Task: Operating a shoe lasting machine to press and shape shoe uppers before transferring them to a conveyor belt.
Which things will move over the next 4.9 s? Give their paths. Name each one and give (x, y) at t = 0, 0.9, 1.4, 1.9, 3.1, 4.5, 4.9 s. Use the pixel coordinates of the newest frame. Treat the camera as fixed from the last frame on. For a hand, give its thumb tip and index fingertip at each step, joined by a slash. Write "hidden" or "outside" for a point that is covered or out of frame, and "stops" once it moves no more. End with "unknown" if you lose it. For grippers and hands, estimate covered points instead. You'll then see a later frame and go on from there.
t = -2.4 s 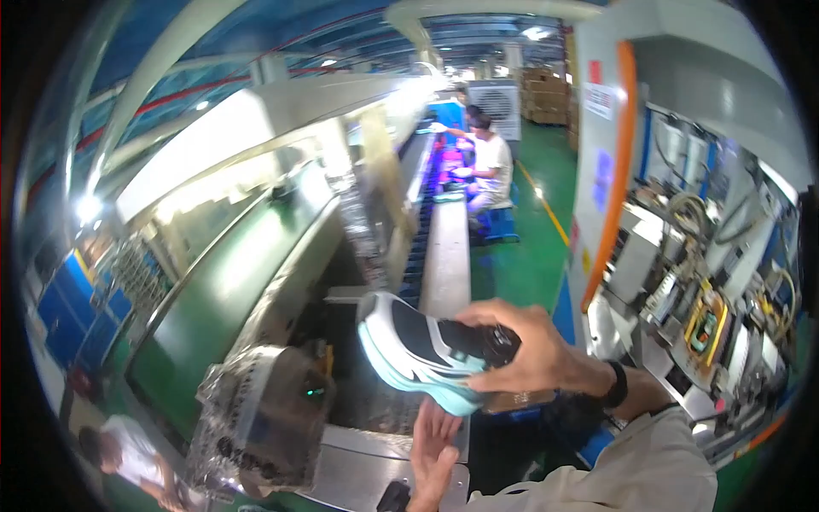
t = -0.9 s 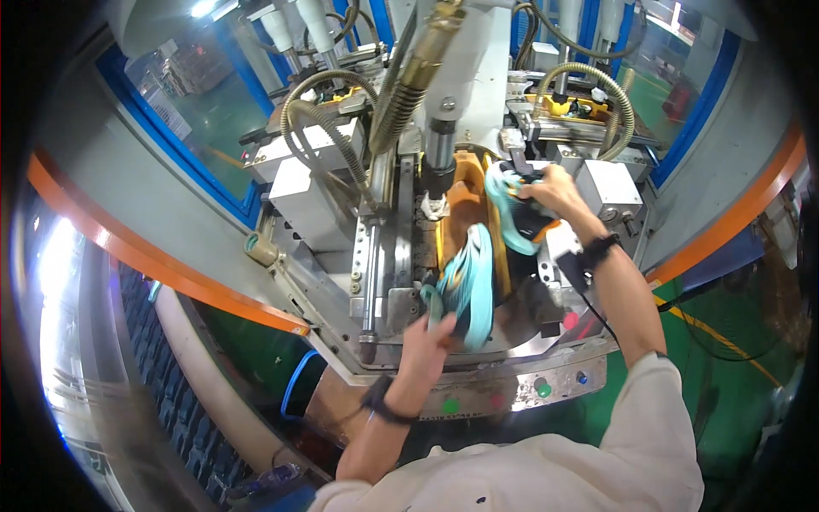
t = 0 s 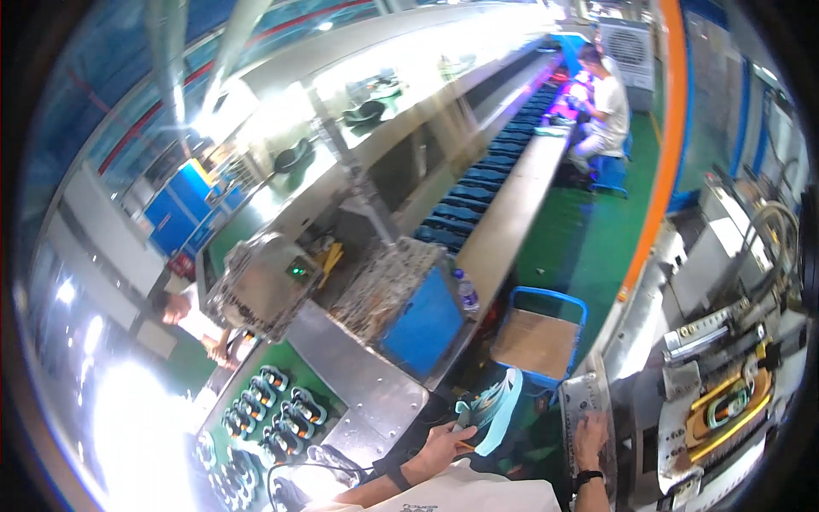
black and mint sneaker: (490, 408) (325, 378) (316, 415) (315, 394) (306, 412) stops
left hand: (473, 426)/(477, 428) (319, 384)/(321, 386) (322, 377)/(322, 373) (308, 390)/(312, 388) (313, 163)/(302, 152) (368, 279)/(361, 266) (367, 280)/(352, 263)
right hand: (584, 422)/(589, 415) (601, 399)/(605, 389) (576, 452)/(580, 455) (616, 437)/(625, 433) (397, 272)/(398, 266) (380, 284)/(385, 252) (390, 274)/(397, 248)

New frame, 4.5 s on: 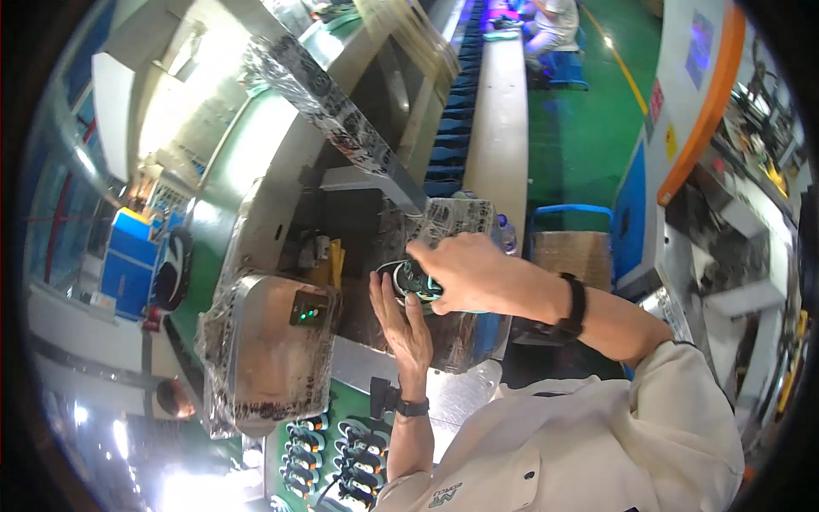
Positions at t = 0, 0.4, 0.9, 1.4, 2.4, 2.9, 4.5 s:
black and mint sneaker: (416, 283) (421, 267) (699, 323) hidden (766, 290) (773, 294) (773, 294)
black and mint sneaker: hidden hidden hidden (788, 305) (740, 306) (655, 395) (306, 445)
left hand: (411, 296)/(386, 277) (410, 298)/(371, 278) (671, 337)/(669, 321) (769, 299)/(757, 269) (668, 336)/(658, 312) (607, 407)/(600, 396) (331, 411)/(326, 409)
right hand: (442, 302)/(426, 249) (448, 280)/(444, 237) (703, 374)/(731, 318) unknown

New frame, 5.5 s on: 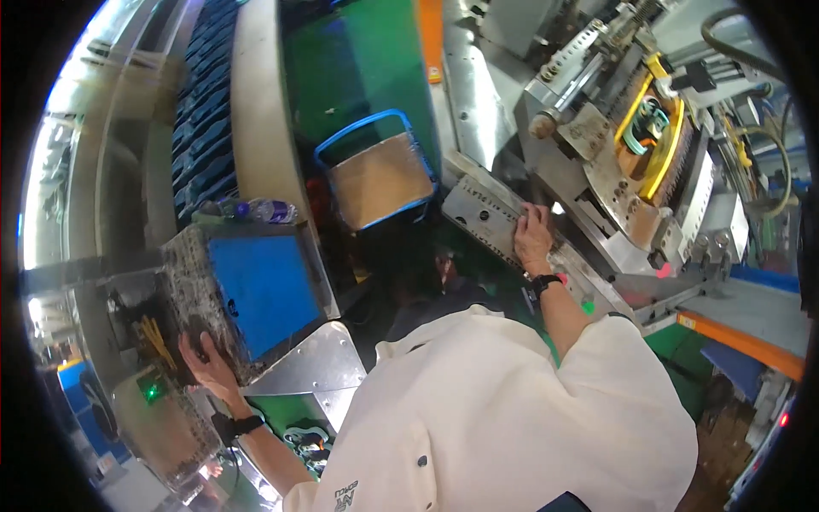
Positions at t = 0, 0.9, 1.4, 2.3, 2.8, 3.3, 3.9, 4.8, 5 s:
black and mint sneaker: hidden hidden (89, 401) (101, 397) (114, 373) (193, 349) (223, 305) (721, 261) (721, 199)
black and mint sneaker: hidden hidden hidden hidden hidden hidden (706, 190) (651, 106) (656, 121)
left hand: (202, 336)/(184, 333) (206, 338)/(192, 334) (208, 339)/(188, 333) (103, 402)/(99, 405) (145, 420)/(102, 410) (233, 346)/(183, 337) (230, 333)/(220, 291) (636, 124)/(622, 93) (634, 118)/(631, 115)
right hand: (523, 218)/(525, 205) (521, 218)/(527, 209) (489, 199)/(488, 187) (202, 296)/(196, 286) (143, 331)/(130, 292) (216, 352)/(172, 320) (257, 335)/(245, 262) (711, 280)/(726, 277) (724, 206)/(733, 209)

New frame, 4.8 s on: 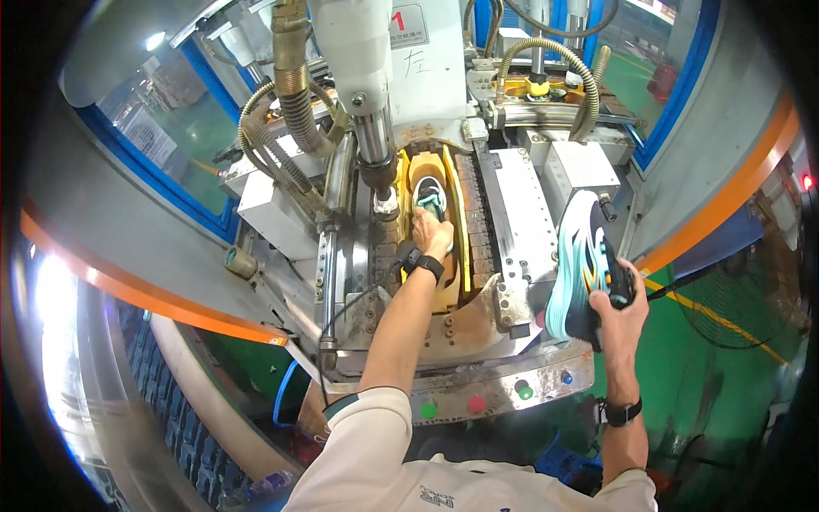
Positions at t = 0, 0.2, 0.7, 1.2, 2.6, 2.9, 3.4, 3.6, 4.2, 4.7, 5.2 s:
black and mint sneaker: (589, 269) (539, 215) (436, 210) (410, 239) hidden hidden hidden hidden hidden hidden hidden
black and mint sneaker: (430, 205) (429, 235) (299, 436) (355, 501) outside outside outside stops
black and mint sneaker: hidden hidden hidden hidden hidden hidden hidden hidden (368, 502) (605, 316) (601, 221)
black and mint sneaker: hidden hidden hidden hidden hidden hidden hidden hidden (537, 278) (537, 278) (472, 233)
left hand: (444, 220)/(414, 210) (425, 237)/(424, 233) (313, 473)/(304, 451) outside/(366, 504) outside outside outside outside outside/(343, 480) (480, 259)/(464, 258) (463, 242)/(457, 240)
right hand: (597, 291)/(616, 258) (549, 214)/(566, 192) (430, 206)/(446, 186) (393, 407)/(386, 405) unknown

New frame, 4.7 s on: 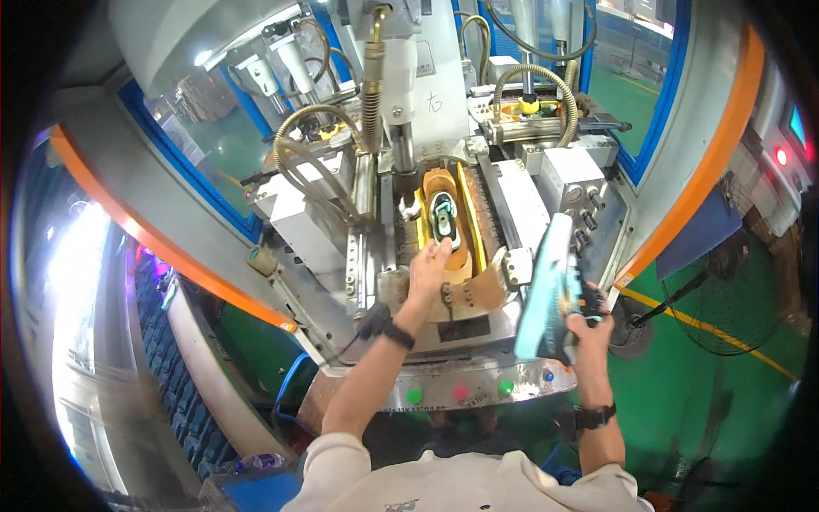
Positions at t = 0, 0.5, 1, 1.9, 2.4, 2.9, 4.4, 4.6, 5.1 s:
black and mint sneaker: (558, 292) (560, 208) (448, 220) (433, 226) hidden hidden hidden hidden hidden
black and mint sneaker: (444, 220) (430, 216) (309, 357) (343, 509) outside outside hidden hidden hidden
left hand: (448, 246)/(439, 249) (443, 237)/(439, 237) (321, 407)/(316, 393) (385, 509)/(382, 502) outside outside unknown
right hand: (566, 316)/(583, 285) (571, 213)/(583, 194) (444, 206)/(456, 195) (412, 379)/(407, 376) (298, 433)/(289, 431) (235, 500)/(228, 499) outside/(214, 489) outside/(217, 491) outside/(193, 484)

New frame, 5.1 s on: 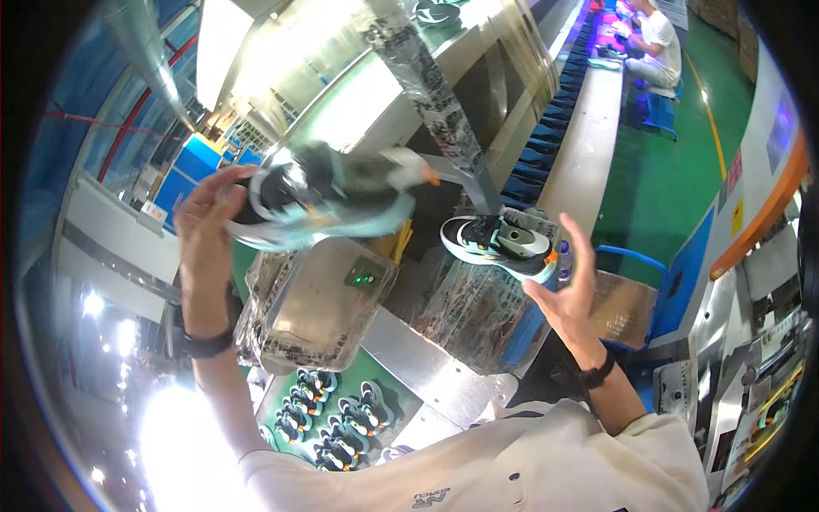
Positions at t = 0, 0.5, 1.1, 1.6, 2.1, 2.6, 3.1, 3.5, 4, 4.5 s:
black and mint sneaker: hidden hidden hidden hidden hidden hidden hidden (713, 349) (696, 387) (678, 395)
black and mint sneaker: (326, 198) (502, 303) (451, 307) (468, 326) stops
black and mint sneaker: hidden hidden (232, 218) (363, 221) hidden hidden hidden hidden hidden hidden
left hand: (241, 189)/(248, 169) (292, 183)/(281, 162) (231, 229)/(230, 230) (259, 205)/(277, 161) unknown
right hand: (526, 278)/(573, 219) (513, 341)/(534, 296) (463, 340)/(481, 300) (533, 375)/(592, 343) unknown

